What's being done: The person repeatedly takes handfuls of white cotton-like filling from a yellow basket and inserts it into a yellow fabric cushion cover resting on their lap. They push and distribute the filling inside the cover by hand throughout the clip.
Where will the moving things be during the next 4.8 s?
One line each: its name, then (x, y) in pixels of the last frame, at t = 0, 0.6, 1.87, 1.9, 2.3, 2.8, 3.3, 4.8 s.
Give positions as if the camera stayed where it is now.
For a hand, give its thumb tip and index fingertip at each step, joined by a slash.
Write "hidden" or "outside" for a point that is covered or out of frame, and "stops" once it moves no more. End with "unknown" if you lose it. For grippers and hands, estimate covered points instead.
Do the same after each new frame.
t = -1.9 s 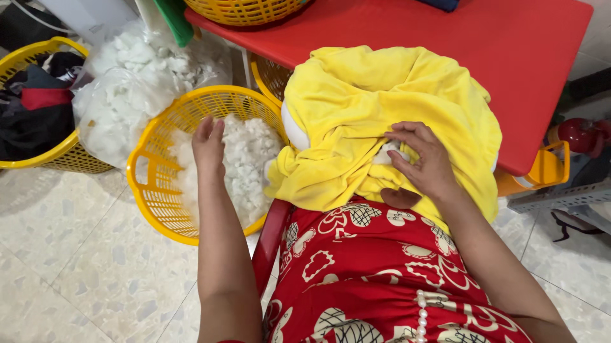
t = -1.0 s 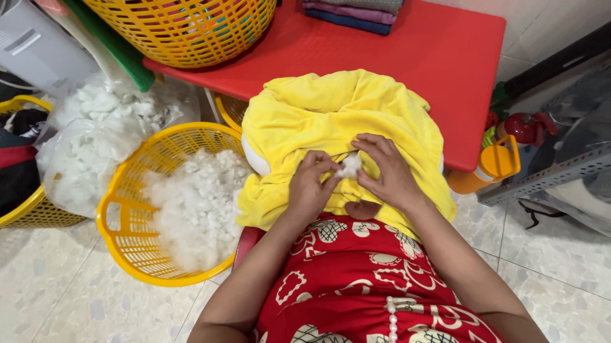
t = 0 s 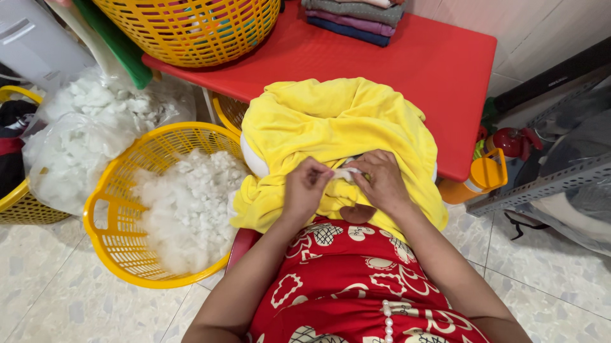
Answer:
tuft of white filling: (344, 174) (354, 169) (344, 177) (339, 176) (198, 168) hidden hidden hidden
left hand: (332, 171)/(328, 172) (356, 175)/(356, 164) (341, 179)/(345, 171) (337, 180)/(341, 170) (205, 169)/(201, 165) (214, 224)/(212, 218) (209, 250)/(202, 243) (337, 186)/(334, 166)
right hand: (352, 175)/(348, 167) (359, 170)/(352, 156) (345, 196)/(340, 156) (345, 198)/(339, 157) (341, 194)/(334, 169) (347, 199)/(341, 178) (345, 195)/(338, 176) (345, 179)/(347, 171)

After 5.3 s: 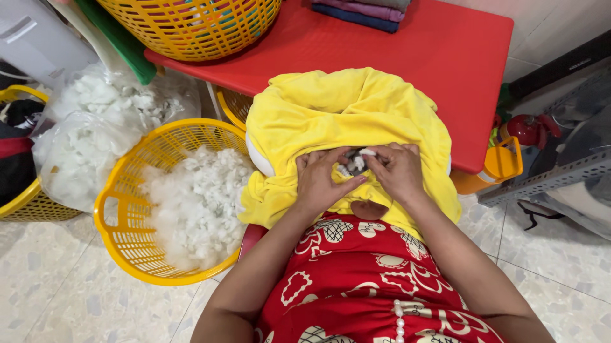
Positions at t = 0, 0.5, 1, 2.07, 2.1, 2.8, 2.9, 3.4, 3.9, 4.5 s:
yellow plush fabric cover: (349, 140) (350, 140) (349, 141) (344, 151) (344, 151) (347, 154) (342, 151) (338, 143) stops
tuft of white filling: (359, 159) (371, 148) (346, 165) (328, 161) (316, 155) hidden hidden hidden hidden hidden
left hand: (360, 179)/(348, 153) (339, 158)/(335, 154) (335, 154)/(346, 155) (323, 158)/(325, 157) (314, 155)/(316, 154) (262, 147)/(257, 137) (325, 160)/(326, 151) (359, 176)/(367, 156) (356, 183)/(369, 173) (356, 186)/(368, 169)
right hand: (364, 158)/(367, 152) (371, 152)/(370, 149) (351, 171)/(348, 159) (360, 180)/(359, 170) (362, 181)/(361, 170) (387, 172)/(391, 144) (385, 171)/(394, 135) (398, 171)/(389, 151) (389, 174)/(386, 153) (382, 167)/(386, 157)

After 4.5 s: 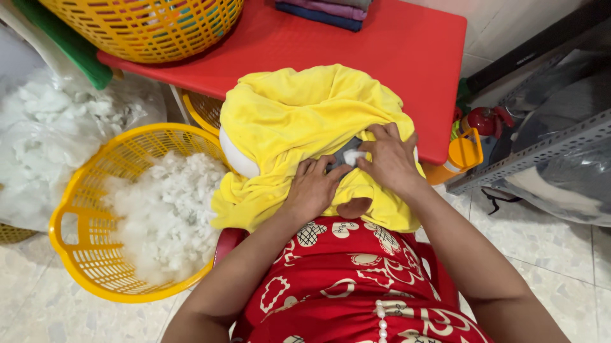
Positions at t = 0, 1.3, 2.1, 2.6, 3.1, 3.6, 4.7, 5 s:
yellow plush fabric cover: (318, 141) (318, 137) (328, 137) (326, 137) (319, 137) (327, 140) (337, 144) (332, 157)
tuft of white filling: (353, 157) (359, 152) (324, 149) (321, 153) (352, 154) (341, 151) (313, 144) (172, 165)
left hand: (336, 186)/(347, 168) (349, 154)/(350, 148) (316, 151)/(319, 147) (319, 156)/(328, 145) (355, 151)/(353, 147) (338, 146)/(334, 146) (308, 138)/(313, 143) (171, 160)/(173, 165)
right hand: (360, 165)/(363, 155) (366, 170)/(375, 144) (339, 159)/(343, 149) (367, 157)/(372, 142) (367, 166)/(371, 145) (366, 166)/(373, 142) (358, 170)/(368, 138) (363, 178)/(364, 157)

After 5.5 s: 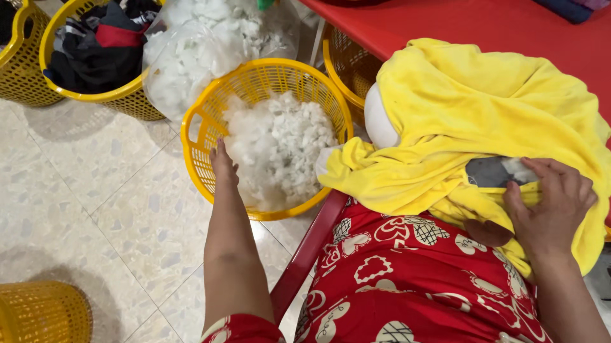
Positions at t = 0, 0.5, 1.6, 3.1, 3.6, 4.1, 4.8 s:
yellow plush fabric cover: (482, 148) (480, 149) (472, 144) (467, 143) (468, 138) (469, 138) (472, 144)
tuft of white filling: (519, 171) (519, 171) (492, 159) (505, 174) (496, 159) (459, 155) (456, 162)
left hand: (221, 137)/(213, 144) (423, 134)/(428, 129) (481, 171)/(482, 147) (494, 182)/(499, 167) (487, 153)/(491, 151) (465, 157)/(470, 149) (458, 160)/(472, 163)
right hand: (511, 189)/(524, 174) (516, 186)/(540, 165) (498, 170)/(506, 163) (515, 192)/(522, 169) (531, 182)/(531, 172) (499, 187)/(491, 162) (511, 192)/(506, 163)

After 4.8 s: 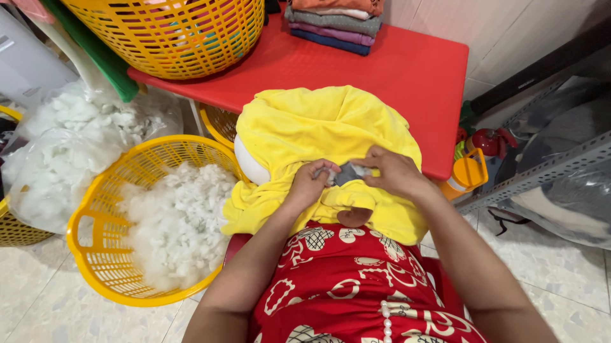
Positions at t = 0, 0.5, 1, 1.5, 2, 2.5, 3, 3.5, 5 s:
tuft of white filling: (327, 174) (330, 176) (326, 177) (331, 164) (329, 173) (325, 175) (356, 160) (204, 161) hidden
left hand: (327, 172)/(338, 171) (331, 177)/(340, 176) (330, 177)/(339, 175) (341, 160)/(346, 157) (338, 169)/(342, 167) (337, 171)/(343, 166) (365, 159)/(360, 153) (211, 165)/(214, 166) (285, 156)/(251, 132)
right hand: (367, 181)/(354, 163) (362, 186)/(352, 171) (371, 170)/(370, 169) (354, 189)/(354, 173) (353, 183)/(349, 171) (383, 162)/(376, 160) (381, 163)/(377, 147) (375, 169)/(371, 163) (334, 212)/(322, 170)

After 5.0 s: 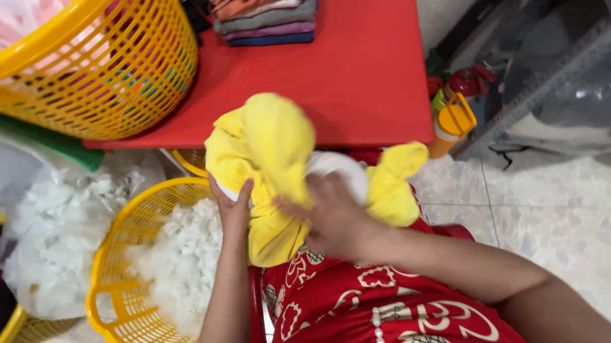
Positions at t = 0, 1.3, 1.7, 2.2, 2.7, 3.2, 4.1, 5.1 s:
yellow plush fabric cover: (301, 181) (299, 140) (296, 135) (303, 143) (298, 149) (312, 146) (288, 149) (298, 144)
left hand: (251, 183)/(210, 170) (287, 172)/(260, 149) (223, 123)/(213, 117) (268, 149)/(258, 132) (275, 167)/(229, 155) (309, 169)/(275, 144) (248, 173)/(236, 163) (289, 121)/(302, 106)
right hand: (311, 233)/(281, 195) (338, 136)/(334, 132) (328, 146)/(321, 113) (322, 160)/(314, 125) (316, 164)/(309, 127) (323, 135)/(320, 109) (328, 151)/(327, 132) (345, 118)/(340, 92)

